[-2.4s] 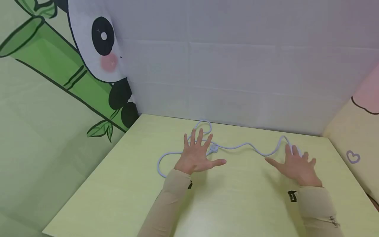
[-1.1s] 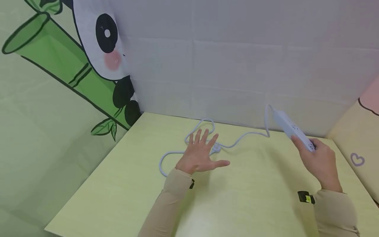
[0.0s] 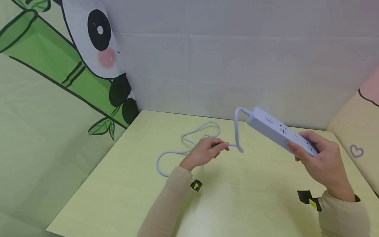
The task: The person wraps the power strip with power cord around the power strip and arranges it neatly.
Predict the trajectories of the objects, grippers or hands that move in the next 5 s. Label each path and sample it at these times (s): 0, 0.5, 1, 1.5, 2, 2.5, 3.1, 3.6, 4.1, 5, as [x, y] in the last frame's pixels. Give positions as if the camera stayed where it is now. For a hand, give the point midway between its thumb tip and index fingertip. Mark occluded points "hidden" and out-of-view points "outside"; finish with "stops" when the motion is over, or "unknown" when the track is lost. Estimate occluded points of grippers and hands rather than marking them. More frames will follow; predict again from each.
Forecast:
white power strip with cord: [281, 132] [262, 159] [252, 179] [253, 173] [251, 158] [254, 147] [258, 142] [265, 140] [271, 136] [273, 143]
left hand: [222, 148] [214, 141] [210, 135] [210, 132] [220, 137] [228, 148] [244, 173] [245, 179] [249, 177] [244, 175]
right hand: [284, 143] [266, 165] [256, 184] [257, 179] [257, 167] [257, 156] [259, 152] [265, 150] [271, 147] [274, 152]

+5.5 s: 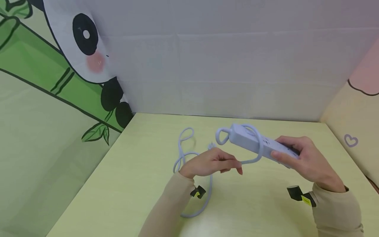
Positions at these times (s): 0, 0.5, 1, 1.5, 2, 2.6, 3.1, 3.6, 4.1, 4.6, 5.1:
white power strip with cord: [264, 145] [264, 152] [268, 158] [259, 168] [249, 181] [246, 183] [243, 178] [241, 172] [241, 166] [243, 159] [246, 153]
left hand: [234, 168] [224, 166] [221, 156] [220, 147] [213, 145] [211, 142] [212, 142] [215, 144] [218, 146] [222, 146] [227, 149]
right hand: [264, 152] [265, 159] [270, 162] [263, 174] [253, 187] [251, 189] [248, 184] [247, 179] [247, 174] [248, 167] [250, 161]

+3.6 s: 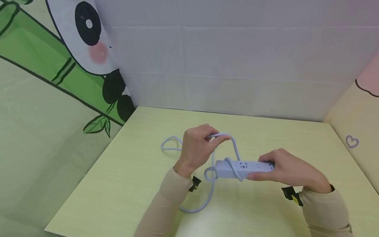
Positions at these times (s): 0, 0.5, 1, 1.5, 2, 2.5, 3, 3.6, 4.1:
white power strip with cord: [245, 169] [244, 163] [247, 156] [250, 150] [250, 145] [252, 141] [257, 133] [263, 131] [265, 129]
left hand: [218, 140] [221, 142] [226, 143] [231, 146] [233, 150] [234, 156] [237, 156] [242, 160] [243, 158]
right hand: [250, 176] [250, 171] [251, 164] [253, 159] [253, 154] [255, 149] [259, 143] [264, 142] [265, 140]

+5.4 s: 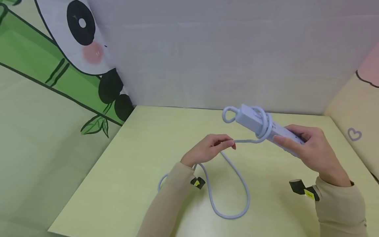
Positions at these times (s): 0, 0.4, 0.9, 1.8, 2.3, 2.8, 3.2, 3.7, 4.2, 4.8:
white power strip with cord: [269, 129] [262, 141] [259, 145] [258, 149] [258, 152] [257, 164] [255, 171] [251, 177] [246, 184] [244, 184]
left hand: [229, 146] [220, 150] [216, 148] [214, 142] [218, 140] [215, 146] stops
right hand: [271, 139] [262, 150] [260, 154] [258, 158] [259, 160] [260, 170] [260, 177] [256, 183] [251, 191] [251, 191]

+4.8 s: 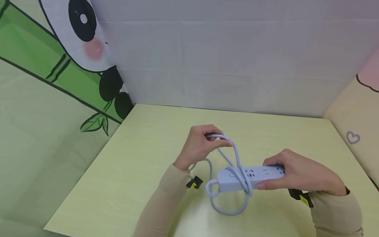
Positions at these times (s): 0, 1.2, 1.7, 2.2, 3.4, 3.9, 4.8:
white power strip with cord: [250, 178] [251, 161] [250, 157] [249, 153] [257, 132] [258, 127] [262, 122]
left hand: [223, 143] [228, 140] [230, 142] [230, 145] [237, 142] [239, 142] [239, 146]
right hand: [257, 184] [256, 169] [255, 164] [255, 162] [262, 143] [263, 140] [263, 135]

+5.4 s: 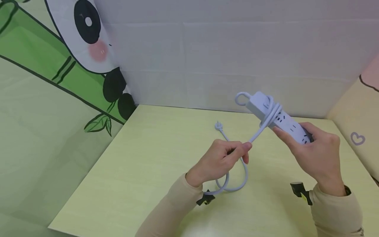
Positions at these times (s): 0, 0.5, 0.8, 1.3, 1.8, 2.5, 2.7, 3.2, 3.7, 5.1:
white power strip with cord: [279, 118] [286, 107] [293, 100] [296, 101] [303, 105] [296, 123] [291, 130] [280, 139] [273, 153] [261, 174]
left hand: [242, 155] [248, 143] [250, 137] [243, 139] [236, 142] [227, 147] [220, 146] [221, 140] [217, 139] [224, 142]
right hand: [276, 133] [286, 121] [291, 114] [294, 114] [301, 116] [296, 135] [291, 139] [280, 146] [273, 158] [268, 180]

